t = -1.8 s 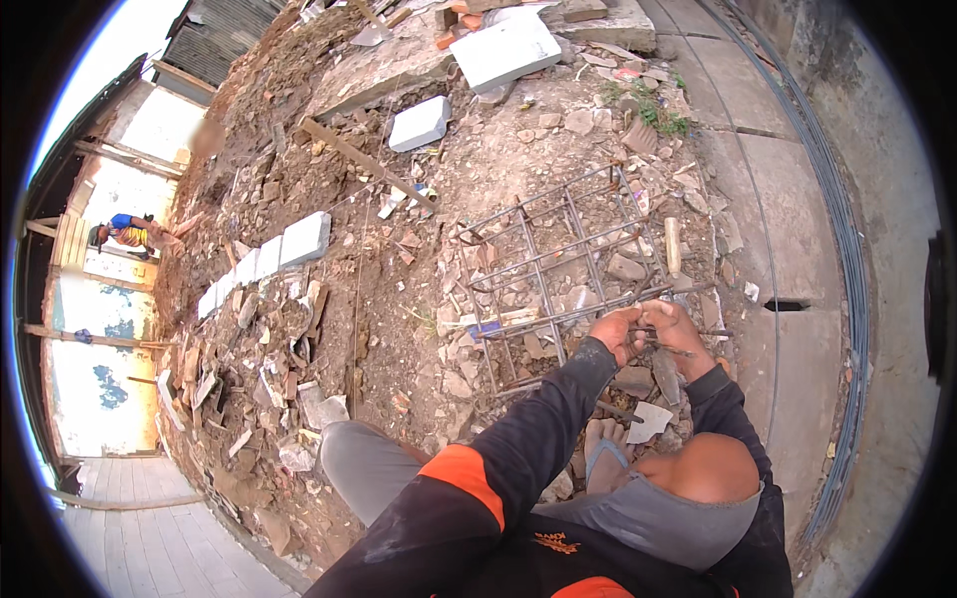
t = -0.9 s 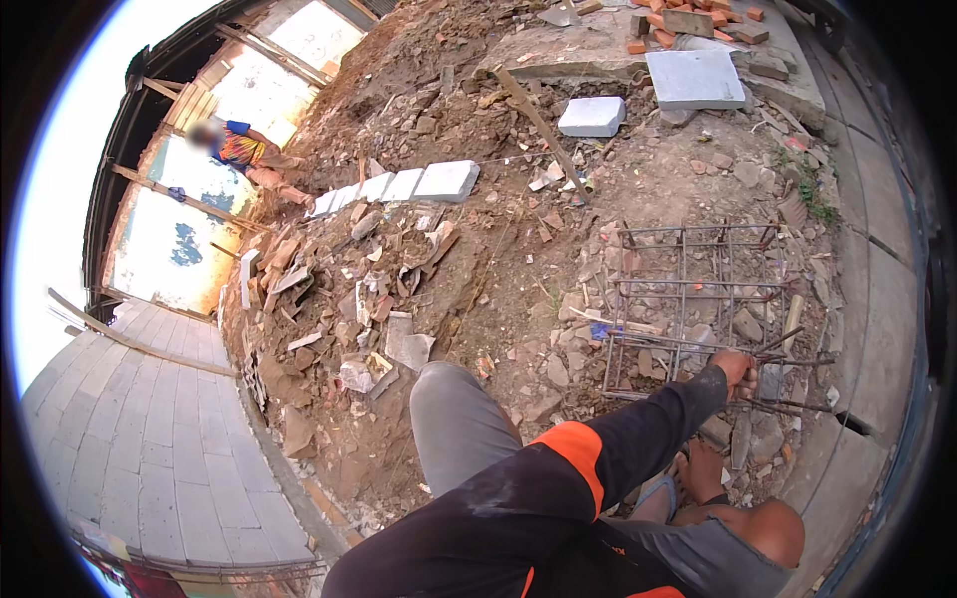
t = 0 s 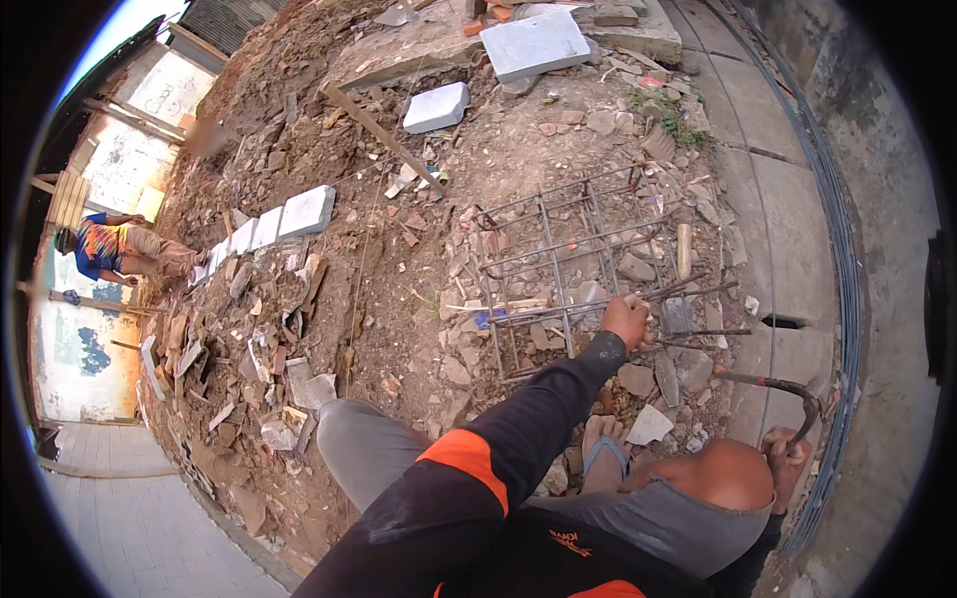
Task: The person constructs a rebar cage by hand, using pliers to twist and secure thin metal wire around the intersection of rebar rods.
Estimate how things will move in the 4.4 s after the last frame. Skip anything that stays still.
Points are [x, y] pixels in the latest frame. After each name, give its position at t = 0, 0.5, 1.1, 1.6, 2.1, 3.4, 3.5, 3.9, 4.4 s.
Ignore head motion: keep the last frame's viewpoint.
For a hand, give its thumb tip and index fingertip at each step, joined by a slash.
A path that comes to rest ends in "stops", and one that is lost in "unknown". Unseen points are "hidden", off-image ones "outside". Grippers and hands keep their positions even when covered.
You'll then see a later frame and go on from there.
rebar cage: [576, 272] [572, 271] [565, 270] [569, 265] [579, 261] [597, 256] stops
black pincer pliers with red bands: [790, 398] [903, 396] [822, 401] [663, 376] [666, 366] [659, 333] [663, 335] [661, 354] [661, 348]
left hand: [646, 306]/[646, 310] [637, 323]/[641, 314] [623, 330]/[632, 326] [625, 331]/[635, 326] [647, 285]/[641, 261] [651, 288]/[653, 284] [653, 291]/[654, 287] [656, 291]/[649, 283] [660, 291]/[654, 282]
right hand: [778, 444]/[773, 443] [848, 453]/[835, 418] [791, 457]/[779, 451] [657, 415]/[658, 406] [658, 397]/[658, 403] [654, 368]/[654, 371] [656, 367]/[655, 374] [655, 387]/[657, 388] [652, 379]/[661, 372]

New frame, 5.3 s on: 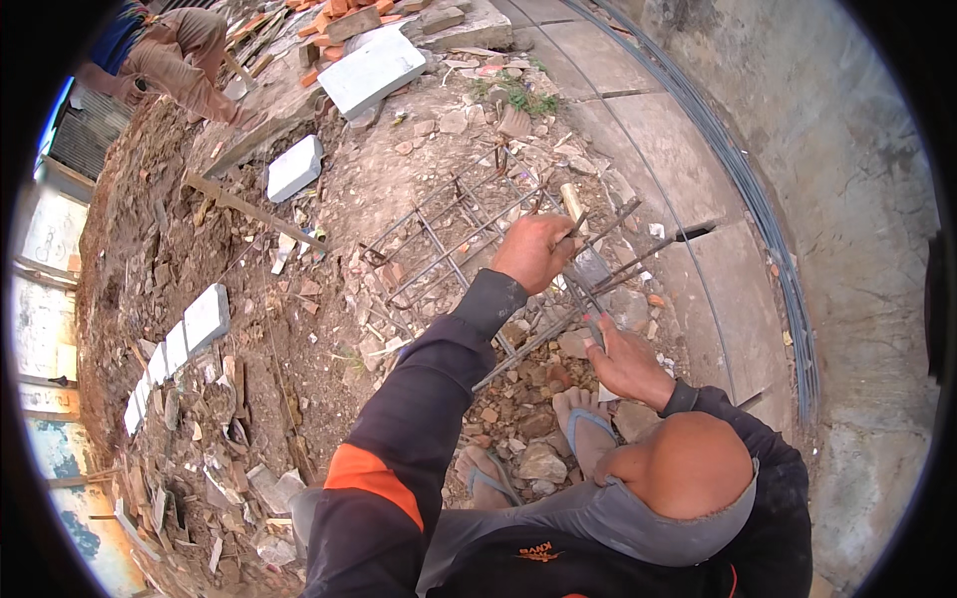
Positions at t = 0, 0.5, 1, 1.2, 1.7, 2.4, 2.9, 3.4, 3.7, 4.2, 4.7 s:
rebar cage: [471, 266] [454, 263] [453, 267] [452, 267] [452, 269] [462, 263] [462, 265] [460, 269] [462, 269] [477, 258] [486, 257]
black pincer pliers with red bands: [586, 311] [588, 318] [592, 317] [589, 317] [585, 323] [588, 318] [589, 313] [584, 319] [584, 322] [591, 304] [577, 336]
right hand: [591, 343]/[608, 317] [598, 326]/[597, 318] [607, 321]/[604, 314] [611, 324]/[603, 317] [609, 331]/[598, 323] [589, 364]/[610, 322] [604, 356]/[620, 323] [603, 333]/[588, 351] [605, 328]/[585, 352] [600, 296]/[604, 327] [604, 330]/[574, 345]

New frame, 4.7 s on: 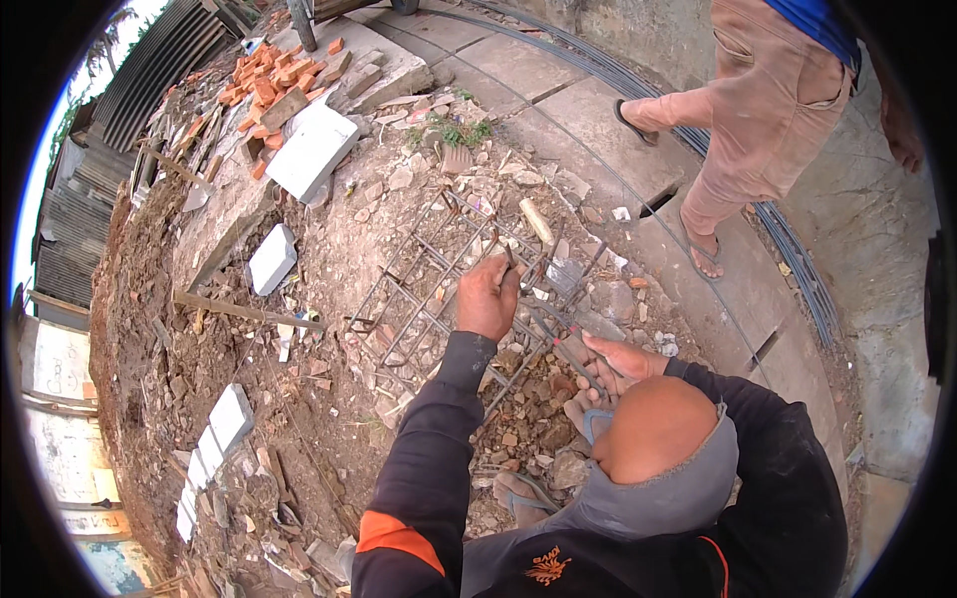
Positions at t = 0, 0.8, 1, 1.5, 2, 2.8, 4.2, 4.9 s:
rebar cage: [449, 302] [448, 313] [454, 314] [454, 322] stops
black pincer pliers with red bands: [562, 344] [580, 340] [586, 340] [565, 318] [560, 335] [576, 334] [569, 327] [569, 326]
left hand: [517, 272]/[510, 267] [540, 291]/[544, 295] [544, 291]/[537, 300] [540, 337]/[528, 329] [570, 326]/[592, 340] [576, 312]/[594, 328] [583, 310]/[593, 316] [584, 311]/[592, 324]
right hand: [586, 330]/[563, 353] [590, 330]/[575, 362] [590, 367]/[603, 338] [585, 353]/[598, 344] [587, 357]/[587, 363] [595, 363]/[585, 361] [604, 353]/[591, 367] [598, 376]/[607, 352]

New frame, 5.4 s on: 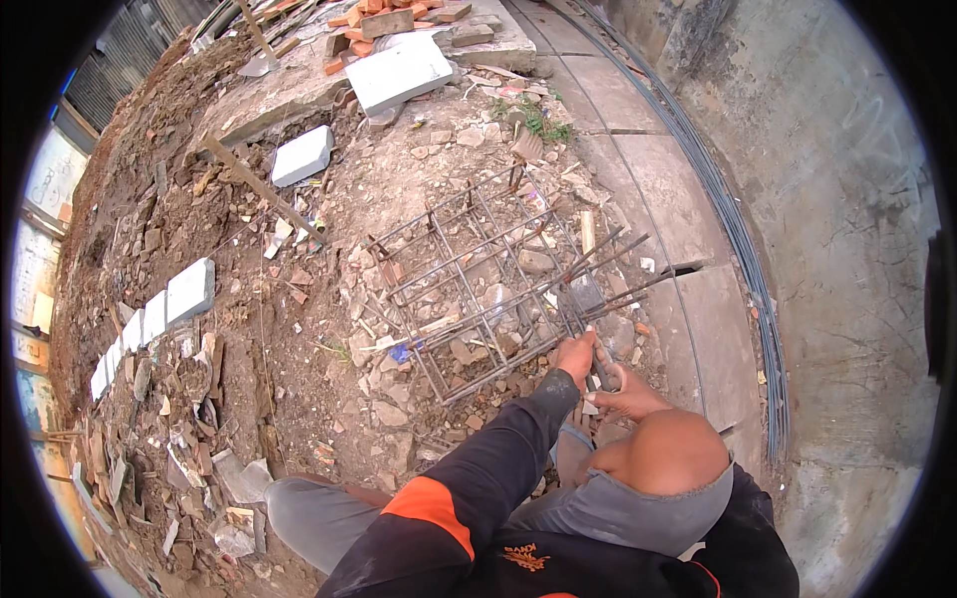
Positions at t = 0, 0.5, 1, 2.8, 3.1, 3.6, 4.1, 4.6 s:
rebar cage: [471, 290] [471, 290] [471, 290] [463, 231] [452, 198] [460, 237] [445, 248] [430, 260]
black pincer pliers with red bands: [592, 350] [594, 362] [587, 369] [539, 427] stops
left hand: [595, 325]/[599, 343] [592, 332]/[606, 345] [567, 360]/[564, 358] [516, 265]/[489, 274] [479, 160]/[442, 176] [473, 174]/[443, 192] [474, 136]/[457, 134] [502, 301]/[470, 290]
right hand: [591, 390]/[588, 381] [608, 399]/[596, 402] [595, 394]/[585, 395] [628, 330]/[627, 335] [639, 309]/[637, 311] [627, 188]/[611, 197] [560, 192]/[581, 205] [571, 187]/[592, 198]

